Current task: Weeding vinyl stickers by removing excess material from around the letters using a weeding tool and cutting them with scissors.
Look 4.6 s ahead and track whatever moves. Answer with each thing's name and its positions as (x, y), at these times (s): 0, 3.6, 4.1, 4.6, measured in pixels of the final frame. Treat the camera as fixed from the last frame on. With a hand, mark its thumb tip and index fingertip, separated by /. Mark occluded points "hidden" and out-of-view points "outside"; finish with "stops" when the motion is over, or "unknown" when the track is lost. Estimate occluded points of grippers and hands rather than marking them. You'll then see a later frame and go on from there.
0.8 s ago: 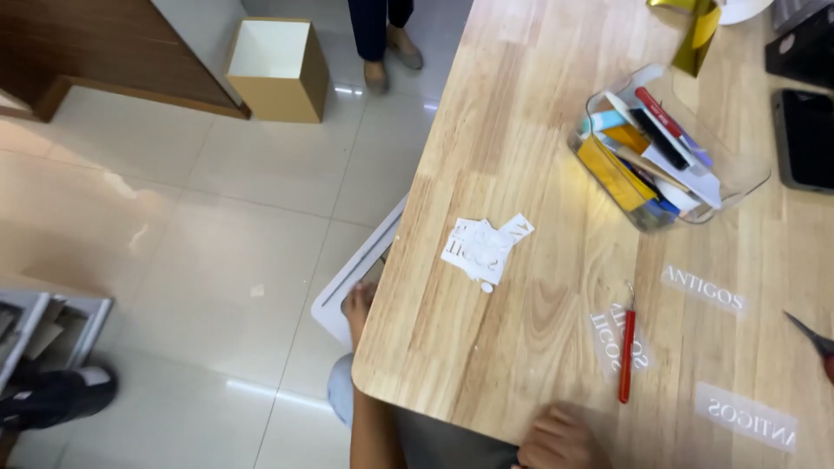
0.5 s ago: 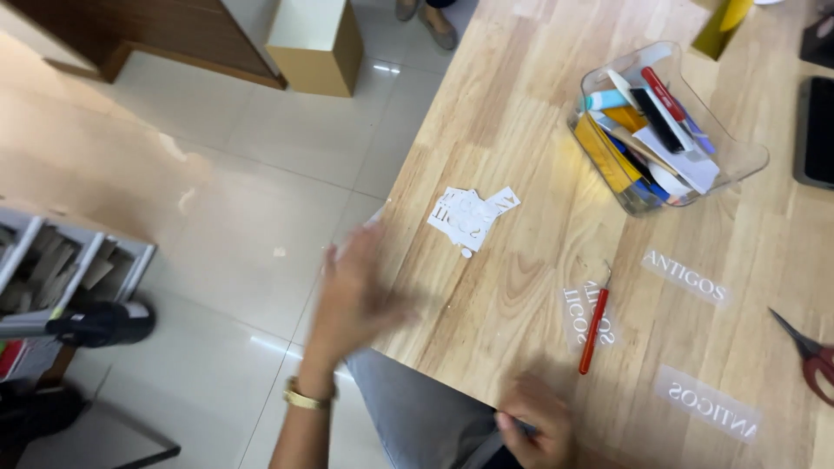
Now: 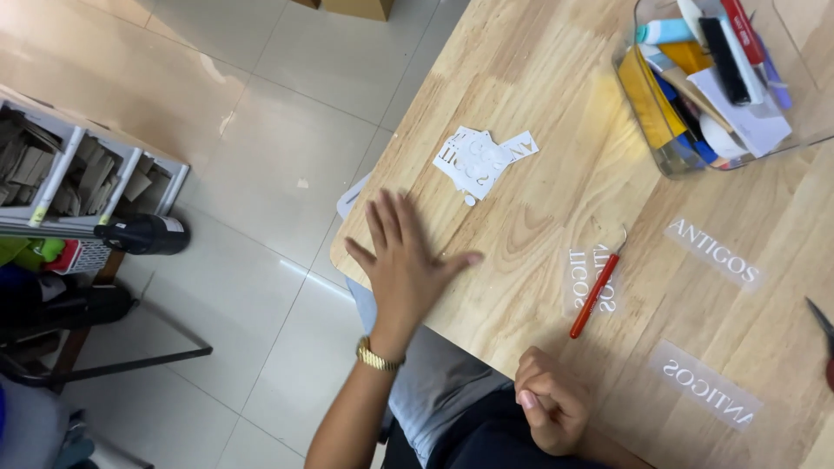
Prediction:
white vinyl scraps: (480, 160) hidden (399, 194) hidden
left hand: (483, 265)/(394, 195) (402, 209)/(413, 225) (411, 181)/(396, 193) (470, 176)/(472, 123)

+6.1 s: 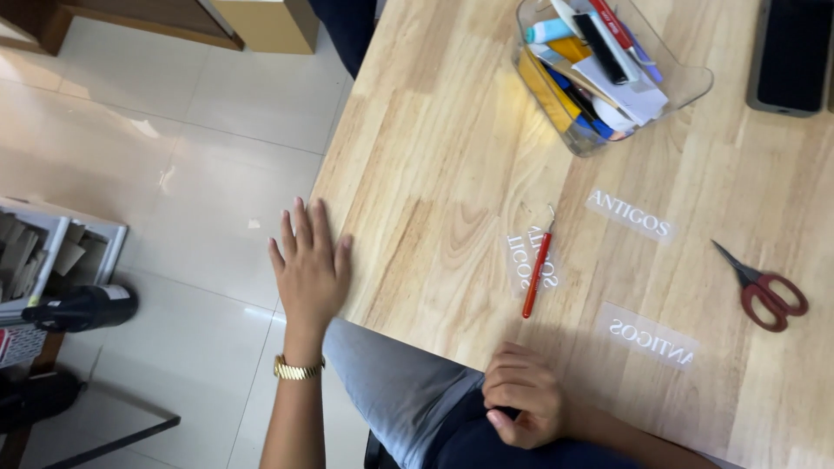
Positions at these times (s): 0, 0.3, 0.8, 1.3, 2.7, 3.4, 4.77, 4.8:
clear vinyl sheet with white TIGOS lettering: (530, 259) (530, 259) (530, 259) (530, 259) (649, 296) (682, 257) (666, 296) (667, 296)
red-handled scissors: (753, 280) (753, 280) (753, 280) (753, 280) (753, 280) (769, 275) (631, 380) (631, 381)
left hand: (348, 238)/(322, 204) (488, 297)/(463, 234) (523, 290)/(527, 251) (521, 279)/(501, 220) (660, 346)/(644, 291) (667, 292)/(634, 236) (620, 337)/(624, 283) (620, 337)/(624, 284)
right hand: (488, 407)/(494, 406) (512, 373)/(514, 381) outside (700, 380)/(687, 360) (630, 323)/(615, 327) (784, 307)/(790, 288) (631, 420)/(618, 397) (630, 420)/(619, 397)

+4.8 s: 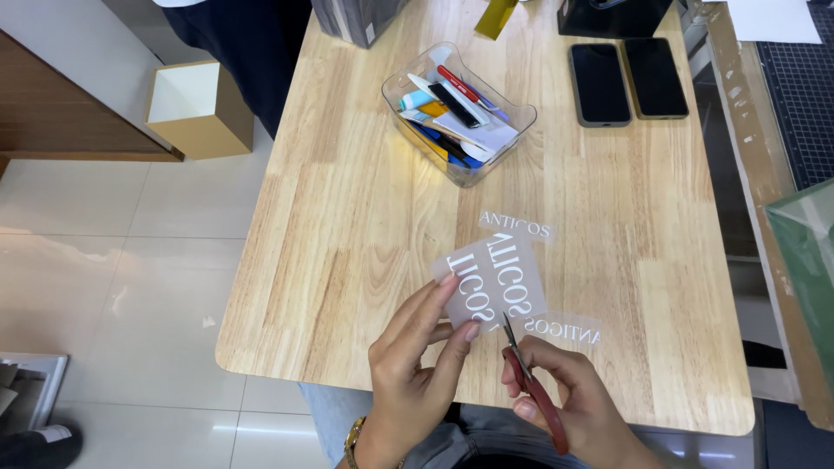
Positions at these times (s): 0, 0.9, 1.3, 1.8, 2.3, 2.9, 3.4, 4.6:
clear vinyl sheet with white TIGOS lettering: (489, 283) (487, 279) (486, 275) (496, 282) (497, 284) (499, 288) (503, 294) (522, 296)
red-handled scissors: (524, 371) (518, 365) (518, 364) (520, 364) (519, 363) (518, 360) (520, 357) (534, 332)
left hand: (471, 326)/(453, 280) (471, 319)/(454, 276) (473, 316)/(454, 271) (483, 323)/(464, 275) (486, 322)/(467, 274) (491, 327)/(475, 279) (497, 330)/(484, 282) (523, 326)/(517, 282)
right hand: (510, 400)/(507, 386) (501, 388)/(517, 388) (499, 381)/(523, 388) (502, 378)/(512, 383) (499, 374)/(523, 387) (500, 369)/(514, 381) (502, 363)/(518, 375) (522, 330)/(522, 345)

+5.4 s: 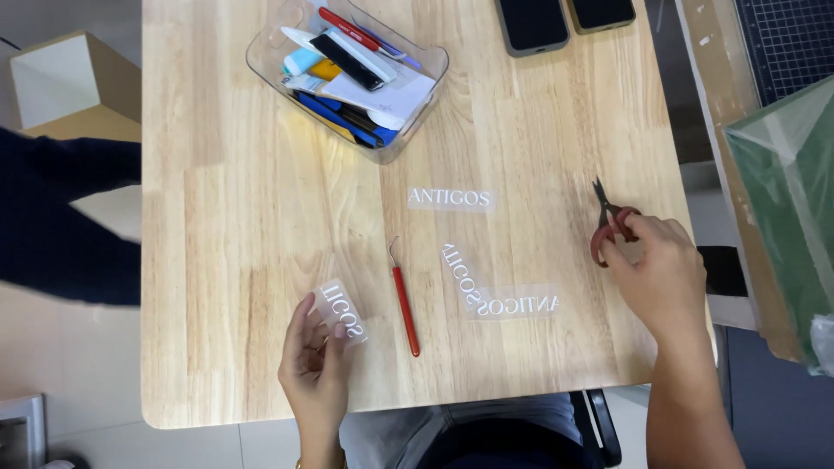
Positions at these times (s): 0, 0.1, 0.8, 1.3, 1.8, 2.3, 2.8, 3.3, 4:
clear vinyl sheet with white TIGOS lettering: (340, 311) (343, 312) (344, 313) (333, 325) (338, 328) (353, 311) (354, 310) (349, 317) (352, 328)
clear vinyl strip with white NTIGOS lettering: (461, 275) (461, 275) (461, 275) (457, 250) (464, 264) (461, 263) (457, 252) (534, 258) (539, 268)
red-handled scissors: (610, 219) (610, 221) (579, 218) (595, 220) stops
left hand: (342, 330)/(316, 296) (344, 329)/(315, 296) (343, 328)/(312, 296) (341, 338)/(302, 309) (342, 349)/(311, 318) (365, 333)/(331, 302) (359, 333)/(329, 292) (346, 331)/(313, 293) (354, 326)/(356, 324)
right hand: (605, 242)/(617, 240) (612, 243)/(625, 247) (574, 233)/(583, 223) (463, 280)/(456, 252) (545, 267)/(545, 239) (466, 289)/(482, 262) (478, 268)/(473, 262) (550, 234)/(536, 247) (539, 251)/(549, 249)

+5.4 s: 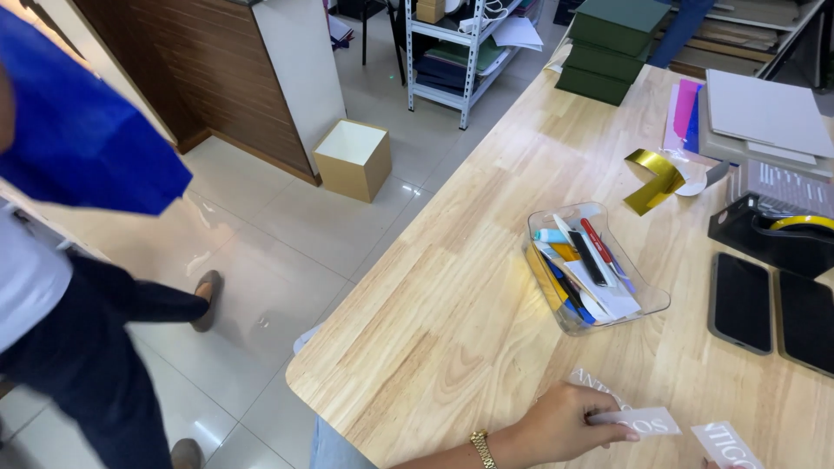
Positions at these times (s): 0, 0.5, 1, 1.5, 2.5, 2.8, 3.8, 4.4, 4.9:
clear vinyl sheet with white TIGOS lettering: (636, 421) (635, 411) (624, 419) (606, 409) (588, 399) (585, 399) hidden (594, 410) (616, 418)
left hand: (635, 436)/(620, 431) (633, 427)/(626, 435) (616, 425)/(648, 418) (598, 421)/(629, 409) (571, 423)/(605, 384) (570, 422)/(603, 383) unknown

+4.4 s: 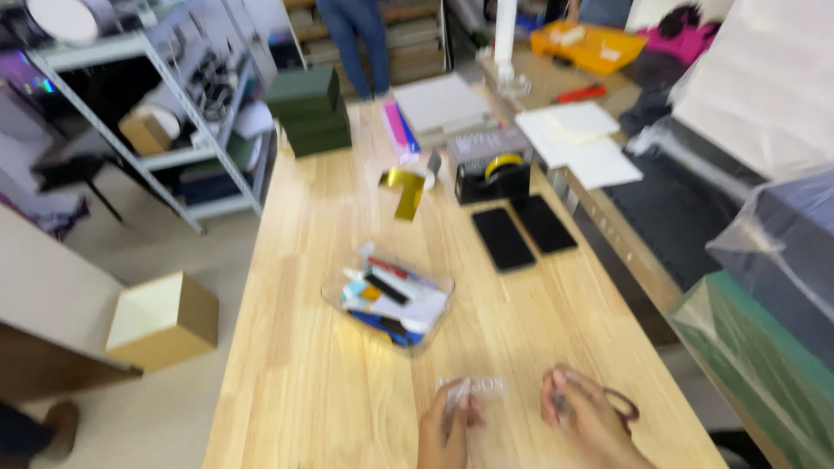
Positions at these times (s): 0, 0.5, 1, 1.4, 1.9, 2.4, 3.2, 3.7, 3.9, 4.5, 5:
clear vinyl sheet with white TIGOS lettering: (456, 397) (473, 389) (476, 384) (480, 393) (446, 380) (405, 358) (455, 393) stops
clear vinyl strip with white NTIGOS lettering: (560, 399) (541, 388) (532, 364) (530, 371) stops
red weeding tool: hidden outside outside outside outside outside (538, 433) stops
left hand: (462, 397)/(469, 383) (473, 400)/(477, 401) (464, 401)/(460, 375) (469, 399)/(461, 374) (447, 393)/(419, 353) (412, 374)/(413, 360) (455, 423)/(462, 396) (457, 423)/(463, 398) (454, 421)/(461, 400) stops
right hand: (553, 372)/(551, 403) (530, 383)/(531, 379) (529, 366)/(521, 349) (512, 391)/(505, 381) (465, 435)/(462, 428) outside (499, 430)/(505, 424) (494, 425)/(502, 430) (493, 425)/(501, 431) (503, 424)/(514, 433) (499, 425)/(509, 432)

